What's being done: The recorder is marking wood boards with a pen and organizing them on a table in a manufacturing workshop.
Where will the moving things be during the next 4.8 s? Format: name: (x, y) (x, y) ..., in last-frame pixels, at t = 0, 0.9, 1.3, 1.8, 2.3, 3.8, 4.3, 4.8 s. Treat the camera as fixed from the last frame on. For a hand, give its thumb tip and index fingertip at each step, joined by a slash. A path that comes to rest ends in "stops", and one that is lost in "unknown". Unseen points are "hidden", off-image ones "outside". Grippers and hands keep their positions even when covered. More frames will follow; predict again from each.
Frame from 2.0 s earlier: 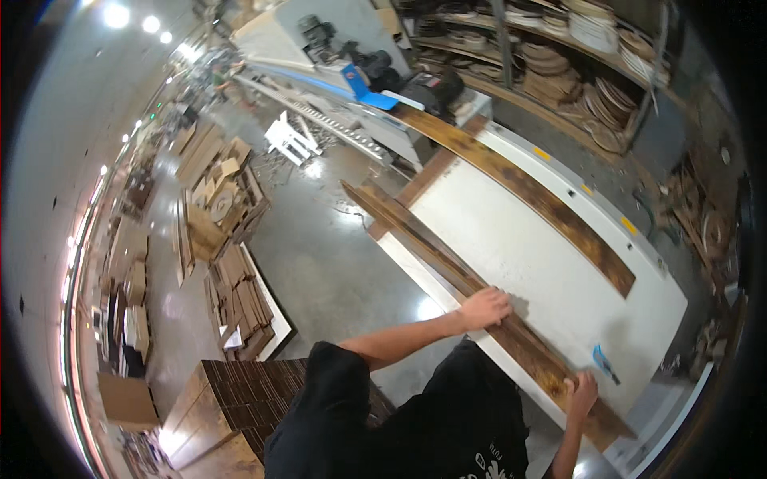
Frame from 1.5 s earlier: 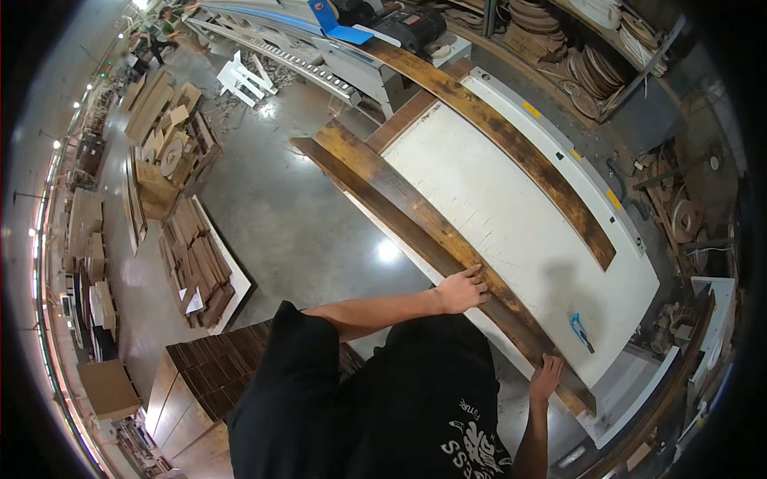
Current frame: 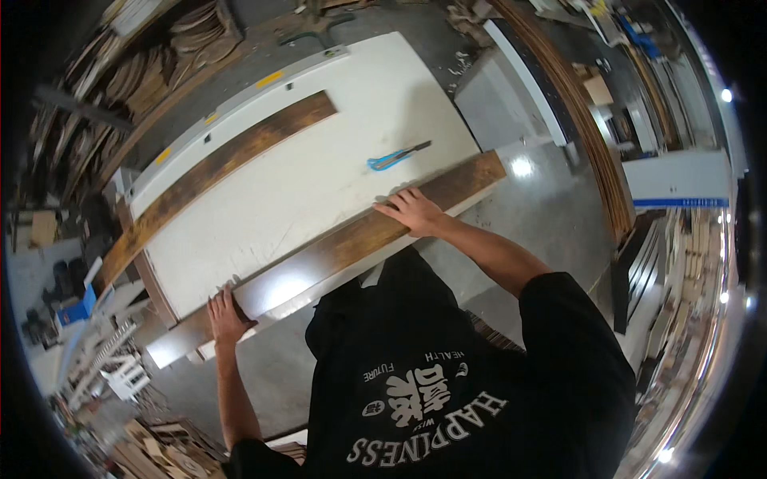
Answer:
dark brown wood-grain board: (342, 249) (391, 221) (388, 224) (342, 250) (330, 263) (330, 263) (330, 263) hidden
brown and amber wood-grain board: (198, 177) (198, 177) (198, 177) (198, 177) (198, 177) (366, 218) (369, 230) (367, 241)
left hand: (255, 320)/(230, 285) (353, 266)/(331, 231) (356, 264)/(336, 226) (365, 258)/(350, 222) (340, 215)/(325, 198) (236, 256)/(243, 239) (260, 274)/(270, 251) (323, 283)/(324, 292)
right hand: (407, 223)/(377, 204) (486, 169)/(495, 168) (486, 170)/(492, 170) (490, 167)/(496, 165) (471, 193)/(480, 177) (537, 151)/(525, 145) (519, 161)/(510, 162) (488, 160)/(504, 153)

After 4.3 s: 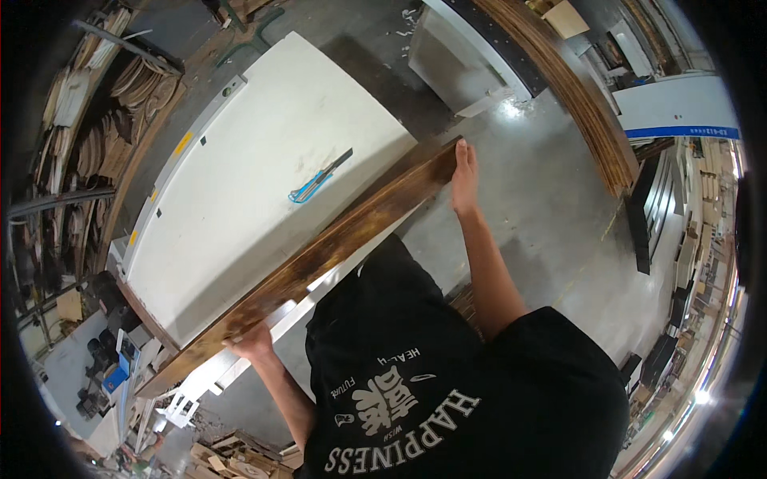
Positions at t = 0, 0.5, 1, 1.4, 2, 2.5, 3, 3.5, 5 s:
brown and amber wood-grain board: (324, 251) (331, 255) (334, 251) (343, 242) (352, 231) (360, 224) (366, 212) (366, 215) (265, 309)
blue utility knife: (318, 181) (318, 181) (327, 175) (349, 170) (358, 178) (376, 158) (400, 126) (371, 158) (257, 346)
left hand: (223, 336)/(229, 310) (288, 317)/(294, 322) (330, 182)/(319, 161) (347, 181)/(350, 160) (361, 192)/(384, 176) (379, 168)/(402, 156) (408, 133)/(433, 125) (376, 168)/(391, 150) (258, 345)/(253, 342)
right hand: (460, 145)/(454, 144) (427, 147)/(447, 132) (417, 147)/(445, 135) (417, 148)/(445, 133) (429, 151)/(443, 133) (430, 149)/(442, 134) (421, 153)/(452, 130) (420, 156)/(448, 133) (323, 255)/(316, 224)

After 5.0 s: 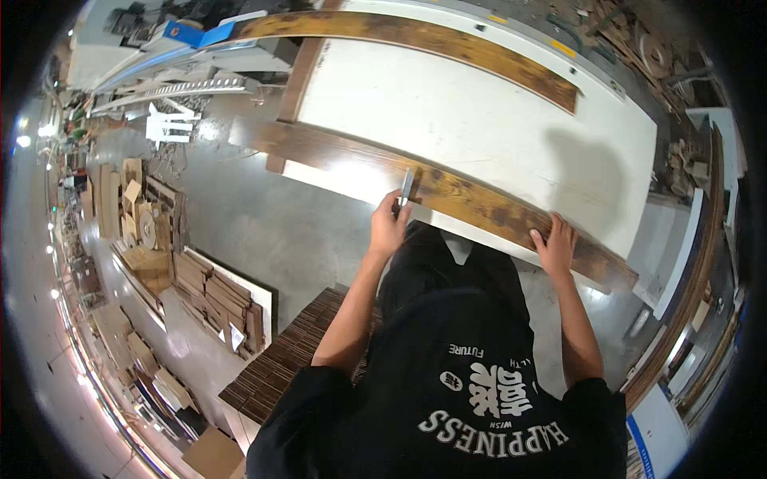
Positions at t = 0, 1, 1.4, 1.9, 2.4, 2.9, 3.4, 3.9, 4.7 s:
brown and amber wood-grain board: (437, 189) (387, 174) (403, 185) (454, 198) (527, 231) (544, 240) (562, 252) (562, 252) (546, 237)
blue utility knife: (401, 201) (238, 129) (249, 134) (390, 174) (455, 199) (573, 257) (578, 277) (618, 294) (456, 264)
left hand: (408, 203)/(402, 193) (240, 121)/(241, 115) (255, 129)/(255, 120) (394, 169)/(398, 152) (471, 194)/(464, 177) (576, 250)/(580, 234) (590, 259)/(594, 242) (636, 277)/(632, 266) (445, 236)/(448, 237)
right hand: (533, 233)/(554, 213) (543, 237)/(563, 222) (538, 238)/(559, 223) (526, 230)/(549, 214) (607, 265)/(627, 259) (617, 282)/(627, 274) (627, 304)/(616, 290) (620, 295)/(616, 285) (648, 268)/(641, 266)

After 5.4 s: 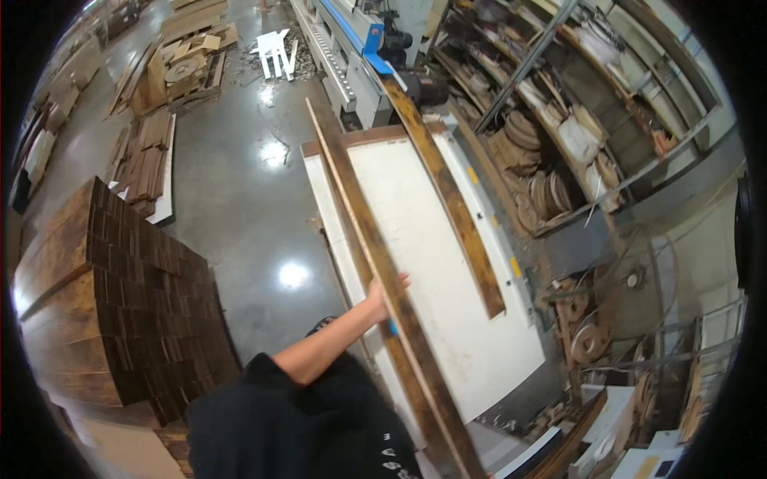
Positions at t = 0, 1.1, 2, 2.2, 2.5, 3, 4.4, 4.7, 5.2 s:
brown and amber wood-grain board: (395, 299) (372, 267) (408, 336) (408, 336) (408, 336) (408, 336) hidden hidden hidden
amber mottled wood-grain board: (446, 192) (446, 192) (461, 226) (465, 245) (457, 294) (425, 356) (432, 398) stops
blue utility knife: (392, 321) (350, 289) (435, 219) (436, 233) (419, 257) (362, 284) (486, 427) stops
left hand: (391, 270)/(407, 276) (372, 289)/(361, 294) (449, 196)/(446, 202) (451, 213)/(448, 218) (439, 235)/(434, 240) (388, 263)/(381, 267) (473, 436)/(474, 437) (470, 433)/(468, 435) (468, 433)/(466, 434)
right hand: outside/(505, 473) (467, 458)/(477, 467) outside outside (454, 446)/(464, 468) (452, 434)/(453, 454) (442, 409)/(457, 417) (442, 406)/(451, 415) (442, 407)/(450, 415)

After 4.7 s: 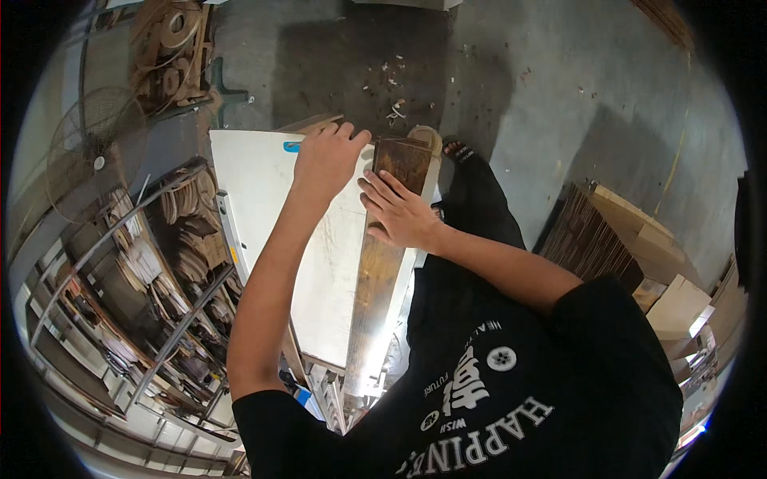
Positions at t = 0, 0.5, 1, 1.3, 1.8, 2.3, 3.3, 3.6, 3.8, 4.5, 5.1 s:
amber mottled wood-grain board: (380, 263) (378, 273) (382, 259) (388, 256) (400, 262) (382, 280) (382, 299) (395, 282) (392, 272) (376, 278) (396, 270)
blue utility knife: (326, 146) (327, 136) (333, 172) (337, 235) (366, 344) (363, 374) (376, 382) (388, 364) (389, 360) (372, 354) (349, 354)
left hand: (353, 145)/(359, 136) (357, 135)/(361, 127) (350, 173)/(350, 152) (339, 222)/(336, 213) (356, 335)/(365, 332) (348, 371)/(361, 366) (361, 381)/(368, 375) (371, 361)/(379, 353) (373, 353)/(382, 344) (383, 330)/(353, 329) (347, 329)/(339, 326)
right hand: (372, 230)/(368, 195) (372, 230)/(369, 199) (388, 188)/(389, 156) (393, 149)/(398, 135) (384, 122)/(393, 115) (332, 66)/(338, 52) (441, 68)/(427, 58) (460, 73)/(433, 59) (449, 61)/(429, 43) (413, 219)/(356, 227) (419, 240)/(362, 231)

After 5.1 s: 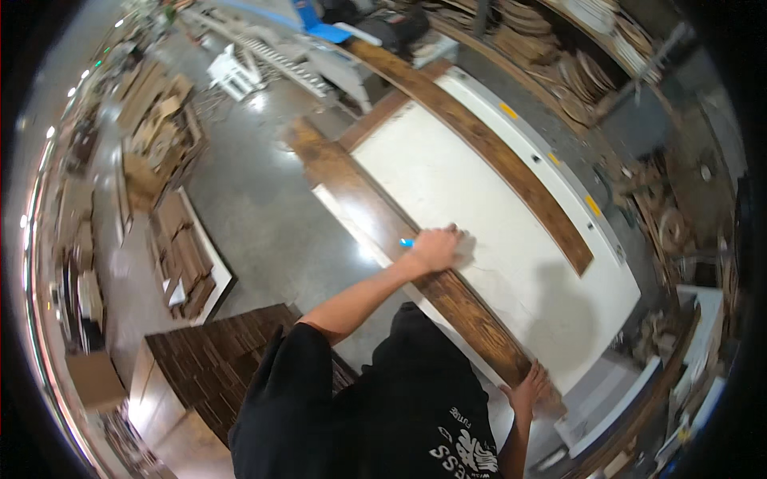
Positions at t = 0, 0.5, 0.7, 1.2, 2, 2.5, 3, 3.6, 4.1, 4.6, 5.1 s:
amber mottled wood-grain board: (425, 269) (431, 300) (431, 300) (431, 300) (431, 300) (431, 300) (431, 300) hidden hidden hidden hidden
glossy brown wood-grain board: (491, 146) (491, 146) (505, 168) (516, 240) (521, 346) (458, 313) (459, 321) (466, 323) (501, 350) (481, 327) (439, 287)
blue utility knife: (429, 238) (457, 209) stops
left hand: (460, 259)/(460, 236) (452, 141)/(461, 153) (458, 125)/(469, 136) (479, 186)/(486, 193) (472, 278)/(496, 274) (466, 305)/(498, 314) (481, 317)/(477, 325) (432, 309)/(456, 311) (453, 337)/(480, 303) (449, 326)/(478, 296) (456, 327)/(486, 306)
right hand: (503, 388)/(538, 361) (500, 410)/(514, 407) (499, 418)/(511, 415) (558, 411)/(572, 417) (571, 435)/(573, 428) (570, 437)/(573, 430) (562, 447)/(564, 434) (557, 435)/(559, 427) (547, 413)/(563, 417) (540, 413)/(550, 409) (542, 411)/(560, 413)

